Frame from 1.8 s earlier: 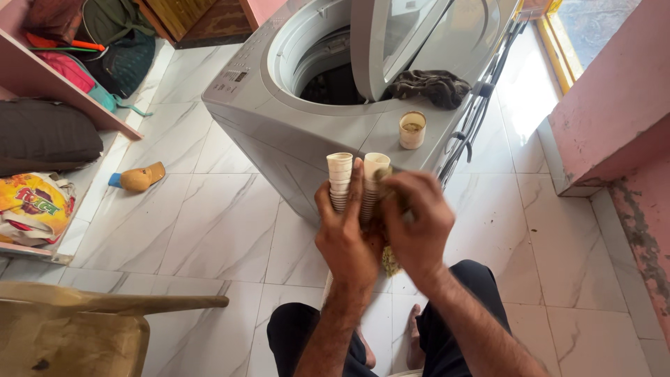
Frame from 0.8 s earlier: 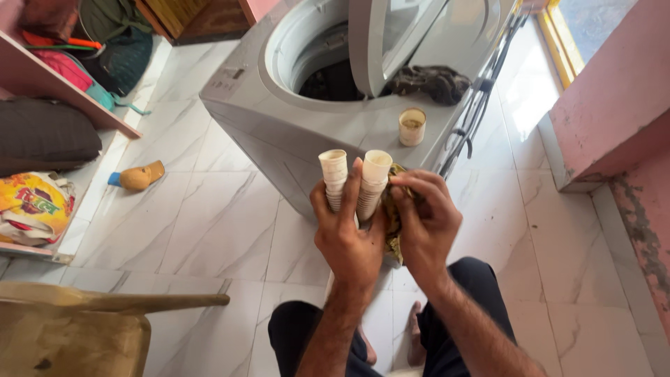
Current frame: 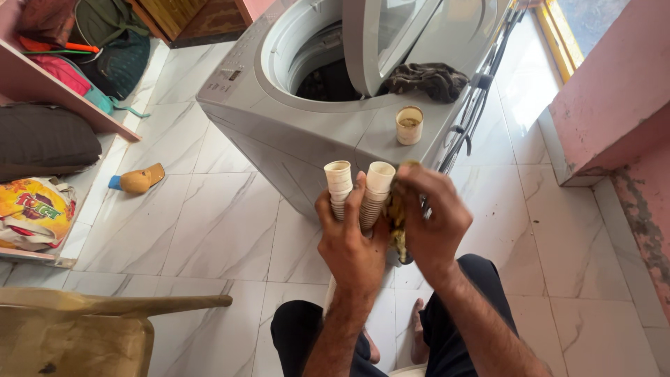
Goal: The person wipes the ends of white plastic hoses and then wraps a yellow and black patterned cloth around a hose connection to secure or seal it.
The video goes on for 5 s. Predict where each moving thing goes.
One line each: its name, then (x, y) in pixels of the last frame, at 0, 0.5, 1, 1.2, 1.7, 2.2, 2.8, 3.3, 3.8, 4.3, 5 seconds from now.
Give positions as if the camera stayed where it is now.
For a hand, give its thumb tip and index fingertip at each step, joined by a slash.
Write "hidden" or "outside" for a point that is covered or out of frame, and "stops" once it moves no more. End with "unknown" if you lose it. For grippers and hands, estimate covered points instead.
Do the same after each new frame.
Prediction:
white corrugated drain hose: (372, 204) (372, 203) (371, 202) (371, 201) (373, 210) (371, 208) (376, 195) (370, 213) (368, 234) (367, 227) (373, 194)
yellow and black patterned cloth: (398, 218) (389, 203) (396, 218) (396, 230) (400, 212) (398, 207) (410, 200) (392, 237) (392, 246) (389, 249) (387, 223)
left hand: (389, 211)/(360, 175) (390, 211)/(363, 178) (387, 212)/(362, 181) (391, 210)/(361, 178) (381, 226)/(365, 181) (384, 230)/(373, 184) (395, 214)/(360, 188) (376, 220)/(363, 182) (363, 229)/(373, 193) (371, 221)/(370, 190) (378, 218)/(346, 175)
right hand: (405, 184)/(405, 172) (396, 179)/(398, 168) (405, 173)/(407, 162) (399, 183)/(400, 171) (401, 182)/(400, 169) (356, 218)/(373, 183) (375, 193)/(399, 189) (392, 197)/(380, 180) (379, 224)/(356, 215) (382, 211)/(367, 200) (387, 185)/(390, 156)

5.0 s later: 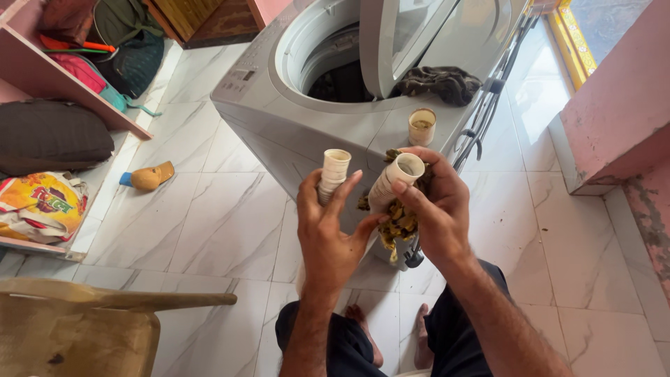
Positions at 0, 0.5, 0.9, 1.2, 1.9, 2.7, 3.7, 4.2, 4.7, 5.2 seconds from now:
white corrugated drain hose: (383, 194) (373, 197) (371, 194) (372, 194) (374, 187) (370, 170) (380, 192) (374, 198) (357, 307) (353, 287)
yellow and black patterned cloth: (397, 223) (398, 239) (398, 213) (397, 241) (400, 194) (386, 186) (402, 226) (395, 234) (373, 171) (383, 230)
left hand: (388, 218)/(357, 174) (386, 212)/(361, 185) (384, 205)/(349, 189) (386, 205)/(349, 196) (382, 207)/(351, 190) (375, 200)/(348, 180) (397, 202)/(358, 191) (391, 201)/(360, 195) (382, 203)/(369, 178) (359, 190)/(362, 163)
right hand: (398, 185)/(401, 156) (409, 188)/(395, 158) (395, 199)/(384, 189) (398, 192)/(386, 168) (372, 190)/(391, 156) (362, 197)/(360, 180) (414, 182)/(409, 173) (382, 191)/(376, 181) (383, 184)/(379, 179) (384, 185)/(384, 172)

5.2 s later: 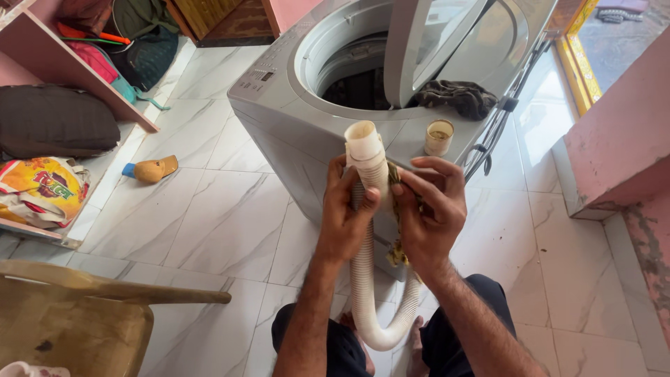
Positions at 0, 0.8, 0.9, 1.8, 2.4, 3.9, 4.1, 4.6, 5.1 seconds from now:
white corrugated drain hose: (364, 283) (359, 280) (366, 280) (375, 286) (377, 289) (380, 285) (378, 224) (373, 280) (359, 297)
yellow and black patterned cloth: (397, 230) (399, 277) (402, 275) (386, 242) (403, 237) (413, 249) (399, 246) (401, 261) (401, 248)
left hand: (378, 188)/(380, 164) (390, 195)/(389, 169) (382, 188)/(380, 164) (379, 192)/(370, 156) (403, 207)/(337, 143) (404, 234)/(364, 185) (395, 232)/(364, 193) stops
right hand: (401, 186)/(402, 174) (406, 170)/(403, 155) (401, 192)/(389, 182) (378, 204)/(370, 191) (408, 163)/(411, 154) (420, 176)/(424, 169) (410, 207)/(401, 197) (414, 205)/(398, 199) (431, 196)/(423, 178)

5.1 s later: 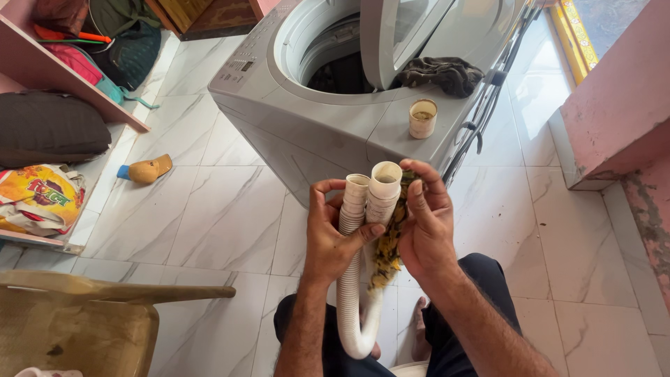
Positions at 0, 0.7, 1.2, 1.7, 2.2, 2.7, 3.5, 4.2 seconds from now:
white corrugated drain hose: (350, 293) (367, 206) (350, 295) (341, 289) (353, 290) (354, 291) (347, 299) (349, 279)
yellow and black patterned cloth: (389, 241) (393, 239) (389, 243) (392, 232) (377, 227) (377, 192) (385, 239) (428, 211)
left hand: (383, 225)/(348, 185) (379, 226)/(358, 197) (377, 218)/(361, 190) (362, 222)/(354, 197) (364, 201)/(338, 187) (359, 201)/(342, 188) (380, 210)/(350, 188) (366, 202)/(338, 171)
right hand: (416, 185)/(408, 167) (390, 195)/(396, 168) (409, 154)/(393, 123) (406, 163)/(382, 174) (383, 196)/(368, 194) (373, 203)/(367, 177) (389, 184)/(377, 177) (472, 116)/(475, 104)

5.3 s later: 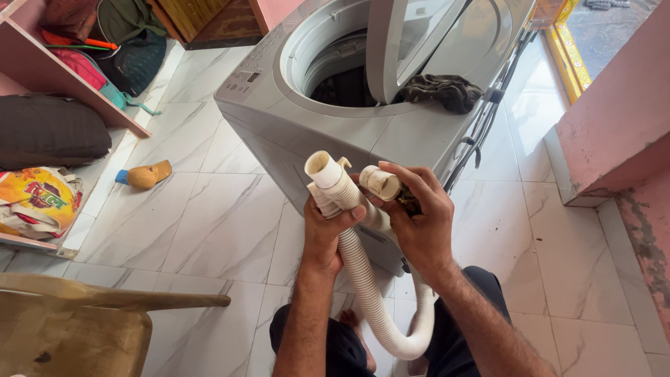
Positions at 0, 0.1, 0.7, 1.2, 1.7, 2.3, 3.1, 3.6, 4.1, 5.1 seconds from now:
white corrugated drain hose: (367, 293) (360, 293) (366, 294) (369, 296) (372, 288) (376, 263) (373, 263) (375, 263) (359, 272) (280, 266)
yellow and black patterned cloth: (408, 201) (408, 202) (397, 209) (390, 222) (383, 229) (401, 208) (379, 219) (380, 225) (410, 262) (400, 257)
white plastic filter cap: (380, 183) (380, 182) (370, 193) (363, 199) (363, 194) (365, 194) (357, 196) (374, 193) (377, 197) (396, 167)
left hand: (365, 211)/(357, 175) (362, 216)/(351, 173) (353, 214)/(349, 183) (339, 201)/(333, 168) (355, 207)/(328, 175) (366, 203)/(330, 195) (358, 204)/(324, 197) (365, 208)/(327, 199) (360, 204)/(327, 186) (371, 213)/(337, 200)
right hand: (378, 198)/(383, 165) (376, 198)/(383, 166) (364, 210)/(375, 178) (359, 213)/(367, 184) (369, 207)/(373, 164) (374, 186)/(370, 176) (388, 194)/(376, 187) (396, 180)/(384, 174) (368, 211)/(364, 174) (407, 174)/(387, 155)

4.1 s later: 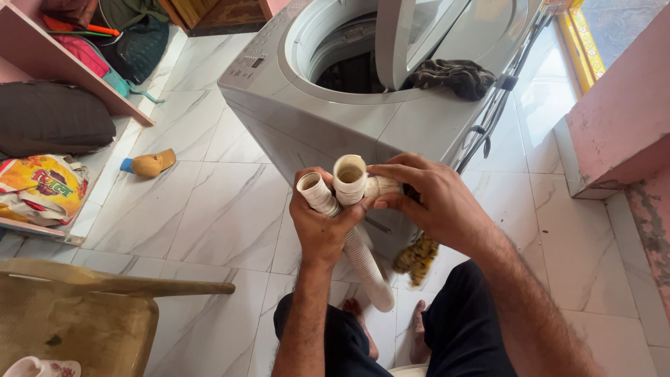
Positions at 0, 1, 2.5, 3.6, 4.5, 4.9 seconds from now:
white corrugated drain hose: (364, 267) (284, 260) (230, 244) (264, 229) (383, 291) (387, 289)
yellow and black patterned cloth: (417, 257) (407, 252) (430, 241) (431, 242) (408, 243) (405, 245)
white plastic filter cap: (384, 191) (406, 160) (418, 175) (411, 181) (405, 190) (405, 190)
left hand: (366, 198)/(333, 179) (377, 207)/(343, 194) (359, 220)/(357, 187) (370, 211)/(359, 188) (386, 224)/(378, 207) (390, 218)/(377, 203)
right hand: (374, 205)/(371, 166) (415, 167)/(395, 147) (416, 189)/(408, 161) (403, 198)/(399, 161) (407, 200)/(392, 169) (403, 201)/(392, 171)

